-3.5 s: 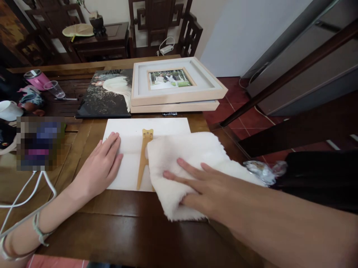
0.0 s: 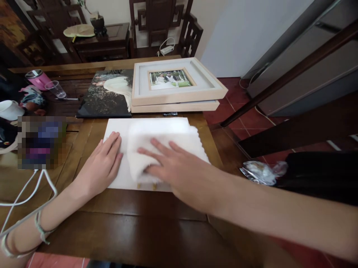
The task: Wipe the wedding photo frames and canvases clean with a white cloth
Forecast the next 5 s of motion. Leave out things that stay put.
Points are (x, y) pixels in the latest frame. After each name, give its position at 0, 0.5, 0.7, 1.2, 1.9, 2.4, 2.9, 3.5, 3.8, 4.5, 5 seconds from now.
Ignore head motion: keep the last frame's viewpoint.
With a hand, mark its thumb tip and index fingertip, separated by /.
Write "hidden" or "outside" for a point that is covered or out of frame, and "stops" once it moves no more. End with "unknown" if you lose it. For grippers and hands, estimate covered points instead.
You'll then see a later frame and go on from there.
white fluffy cloth: (164, 151) (166, 173) (165, 184) (147, 135) (159, 141) (122, 121) (168, 130) (193, 180) (183, 130) (196, 196) (189, 135)
right hand: (174, 180)/(141, 172) (144, 209)/(145, 207) (154, 227)/(150, 223) (141, 162)/(125, 156) (160, 169)/(143, 168) (121, 139)/(114, 141) (173, 132)/(158, 137) (219, 211)/(184, 217) (200, 153)/(175, 154) (212, 218)/(192, 234) (202, 161)/(174, 159)

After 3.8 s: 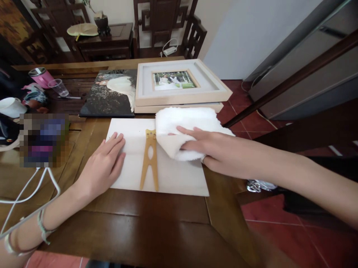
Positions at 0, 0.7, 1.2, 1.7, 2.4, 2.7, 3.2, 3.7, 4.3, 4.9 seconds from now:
white fluffy cloth: (189, 131) (202, 199) (195, 137) (192, 158) (186, 191) (177, 171) (175, 156) (172, 158) (173, 205) (165, 136)
right hand: (206, 155)/(180, 155) (220, 222)/(199, 237) (208, 164)/(179, 161) unknown

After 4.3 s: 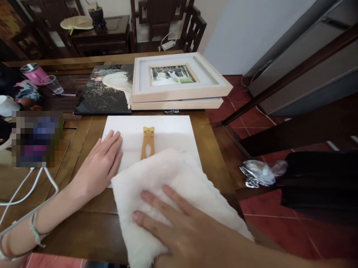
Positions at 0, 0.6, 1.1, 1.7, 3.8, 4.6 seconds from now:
white fluffy cloth: (171, 207) (161, 134) (166, 185) (137, 157) (188, 145) (202, 199)
left hand: (122, 155)/(125, 138) (121, 155)/(124, 139) (116, 157)/(123, 140) (100, 138)/(101, 119) (119, 155)/(120, 137) (121, 155)/(122, 137)
right hand: (150, 255)/(157, 257) (166, 158)/(141, 158) (136, 231)/(145, 223) (123, 189)/(121, 188) (219, 169)/(184, 174) (219, 225)/(198, 236)

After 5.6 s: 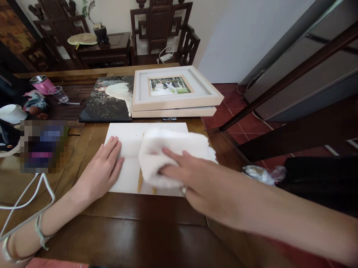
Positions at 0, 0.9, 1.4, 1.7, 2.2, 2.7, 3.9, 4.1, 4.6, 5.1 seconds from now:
white fluffy cloth: (176, 156) (163, 171) (164, 170) (161, 180) (164, 153) (159, 177) (165, 139) (166, 137) (164, 180) (158, 133)
right hand: (189, 185)/(152, 177) (170, 206)/(144, 200) (154, 208)/(142, 198) (164, 219)/(140, 211) (166, 184)/(146, 178) (178, 205)/(147, 208) (176, 160)/(149, 159) (169, 160)/(146, 156) (149, 227)/(142, 214) (154, 149)/(137, 148)

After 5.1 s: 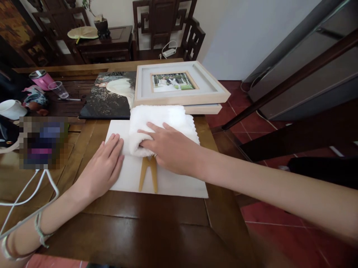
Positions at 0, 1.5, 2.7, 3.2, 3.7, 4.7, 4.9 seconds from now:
white fluffy cloth: (162, 130) (148, 190) (188, 130) (195, 142) (208, 176) (214, 148) (215, 143)
left hand: (123, 157)/(126, 142) (108, 144)/(117, 127) unknown
right hand: (157, 147)/(140, 146) (139, 228)/(139, 227) (194, 157)/(170, 151) (204, 168)/(172, 155) (237, 210)/(200, 215) unknown

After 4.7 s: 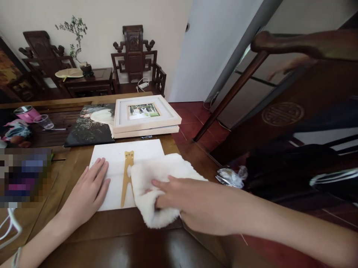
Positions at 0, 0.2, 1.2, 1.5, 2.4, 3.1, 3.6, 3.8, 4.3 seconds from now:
white fluffy cloth: (160, 161) (160, 158) (148, 167) (166, 247) (163, 158) (158, 184) (153, 159) (157, 192) (140, 159)
left hand: (109, 182)/(109, 164) (108, 182)/(108, 164) (95, 194)/(98, 177) (92, 196)/(97, 180) (99, 187)/(103, 172) (102, 182)/(105, 167) (103, 179)/(106, 165) (104, 179)/(107, 165) (102, 180)/(105, 162)

